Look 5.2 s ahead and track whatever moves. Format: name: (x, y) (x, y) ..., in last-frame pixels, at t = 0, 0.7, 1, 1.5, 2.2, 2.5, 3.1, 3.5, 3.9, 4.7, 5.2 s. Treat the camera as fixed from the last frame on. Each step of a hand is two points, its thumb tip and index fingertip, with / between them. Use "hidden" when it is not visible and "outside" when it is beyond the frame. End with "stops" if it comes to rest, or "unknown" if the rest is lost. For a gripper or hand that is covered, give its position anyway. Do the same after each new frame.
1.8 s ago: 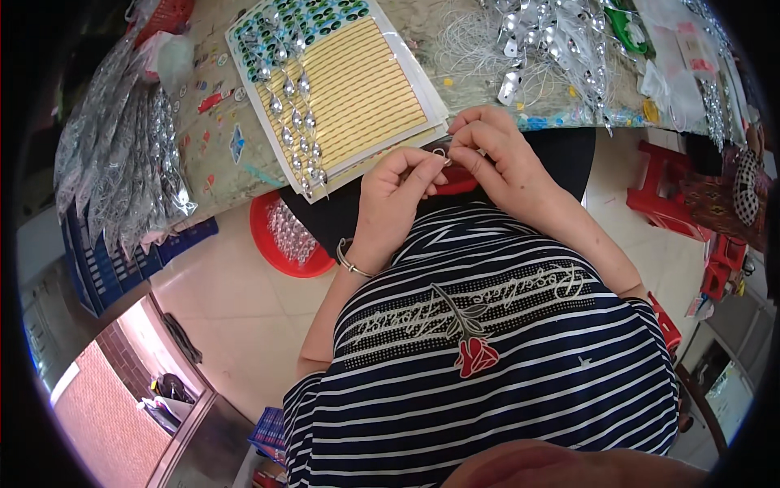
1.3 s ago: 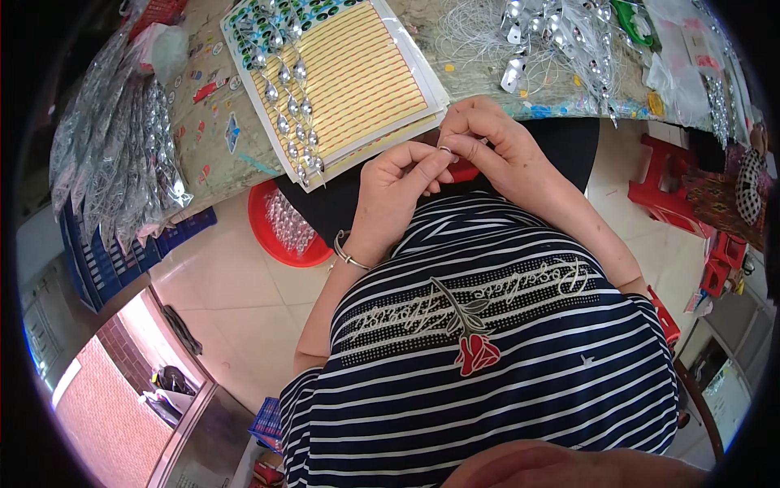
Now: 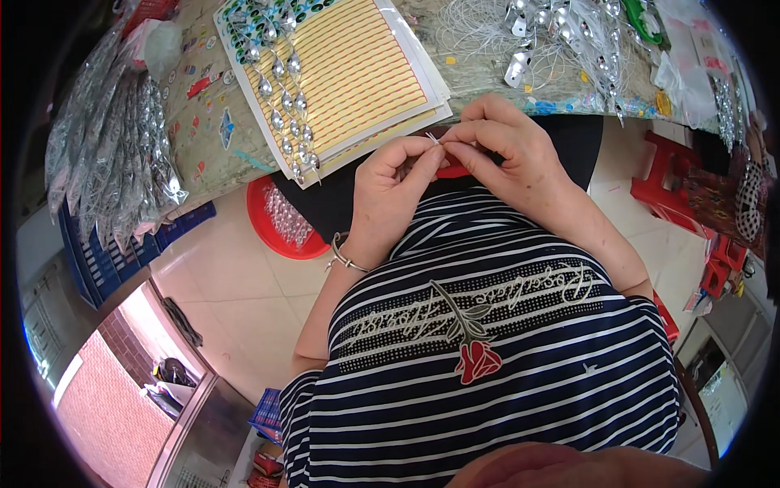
silver spiral rod: hidden hidden hidden hidden hidden hidden hidden (411, 202) (336, 162) (268, 83) (267, 87)
thin silver string: (434, 139) (434, 141) (434, 144) (442, 146) (447, 142) (457, 157) (472, 145) (473, 133) hidden hidden hidden
left hand: (436, 155)/(439, 149) (432, 158)/(435, 151) (430, 153)/(439, 151) (436, 157)/(442, 154) (441, 159)/(445, 153) (449, 167)/(456, 165) (436, 187)/(445, 190) (425, 205)/(430, 182) (346, 192)/(347, 176) (272, 106)/(262, 83) (353, 153)/(359, 135)
right hand: (460, 149)/(456, 136) (452, 150)/(454, 141) (450, 152)/(456, 146) (456, 150)/(457, 149) (455, 144)/(452, 143) (462, 141)/(457, 144) (523, 60)/(523, 65) (519, 39)/(515, 45) (519, 36)/(508, 39) outside outside

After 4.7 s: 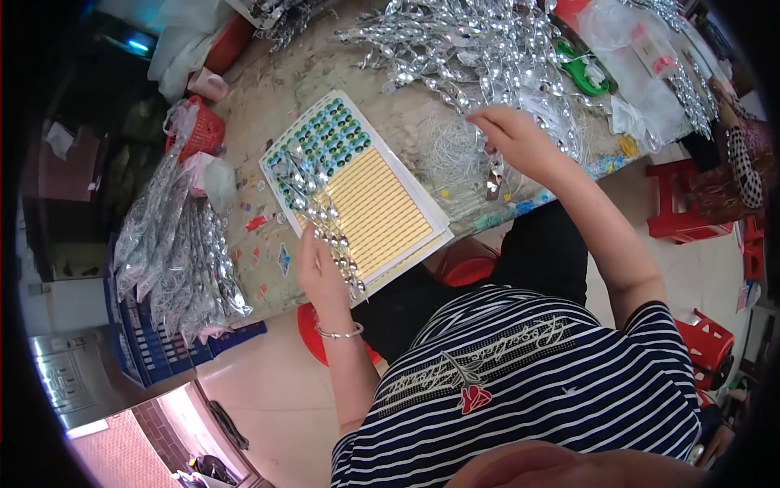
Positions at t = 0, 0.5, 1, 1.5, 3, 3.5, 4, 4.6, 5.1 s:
silver spiral rod: hidden hidden hidden (443, 107) (496, 260) (430, 267) (425, 268) (380, 231) (372, 239)
thin silver string: hidden hidden hidden hidden hidden hidden (454, 187) (414, 214) (420, 205)
left hand: (323, 244)/(312, 226) (387, 277)/(389, 263) (410, 276)/(415, 267) (419, 280)/(426, 270) (487, 281)/(487, 245) (428, 278)/(438, 269) (434, 271)/(436, 272) (413, 231)/(397, 205) (402, 234)/(401, 230)
right hand: (479, 122)/(474, 123) (454, 80)/(461, 81) (445, 67)/(447, 73) (437, 96)/(448, 95) (493, 270)/(497, 254) (443, 184)/(445, 174) (458, 179)/(461, 182) (423, 209)/(424, 211) (431, 176)/(432, 180)

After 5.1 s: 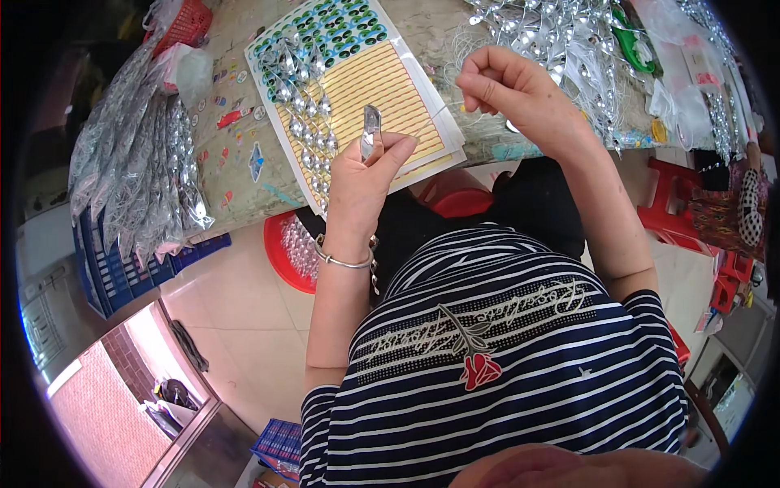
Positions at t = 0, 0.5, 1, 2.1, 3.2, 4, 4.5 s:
silver spiral rod: (368, 144) (367, 141) (390, 128) (397, 125) (369, 135) (391, 164) (423, 168)
thin silver string: (439, 112) (437, 98) (432, 108) (433, 96) hidden hidden (665, 117)
left hand: (408, 143)/(406, 139) (405, 140)/(402, 143) (432, 133)/(431, 126) (437, 131)/(427, 117) (410, 137)/(407, 137) (429, 175)/(430, 170) (420, 168)/(431, 153)
right hand: (465, 80)/(463, 86) (469, 64)/(468, 72) (448, 93)/(447, 98) (449, 86)/(449, 93) (530, 25)/(534, 12) (540, 124)/(533, 117) (645, 114)/(630, 100)

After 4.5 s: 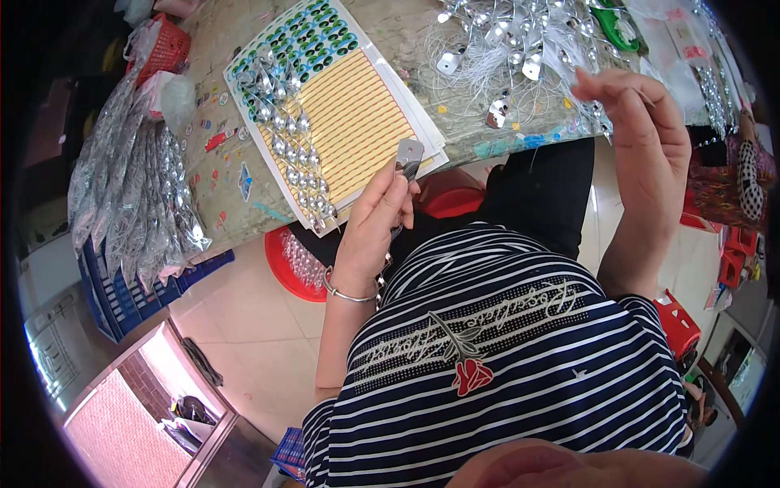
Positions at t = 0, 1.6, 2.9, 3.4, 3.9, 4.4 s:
silver spiral rod: (403, 174) (400, 162) (427, 168) (441, 193) hidden hidden
thin silver string: (646, 98) (424, 175) (418, 173) (430, 207) (430, 208) (443, 209)
left hand: (398, 175)/(411, 158) (409, 185)/(400, 144) (431, 203)/(422, 157) (434, 227)/(438, 189) (434, 207)/(436, 204) (398, 232)/(403, 225)
right hand: (624, 97)/(605, 84) (447, 178)/(451, 179) (447, 169)/(449, 164) (441, 173)/(436, 174) (431, 185)/(426, 188) (496, 180)/(498, 179)

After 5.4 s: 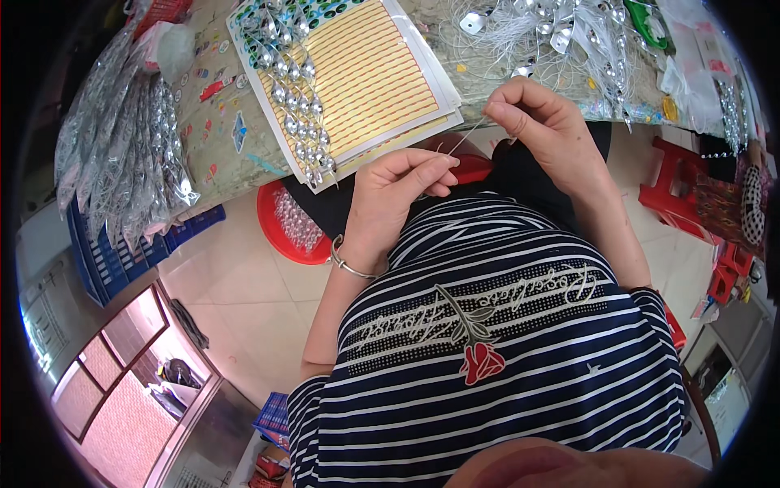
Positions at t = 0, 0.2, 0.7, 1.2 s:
thin silver string: (467, 134) (463, 132) (458, 137) (449, 158)
right hand: (494, 111)/(489, 115) (491, 105)/(483, 107) (473, 115)/(468, 118) (451, 144)/(447, 143)

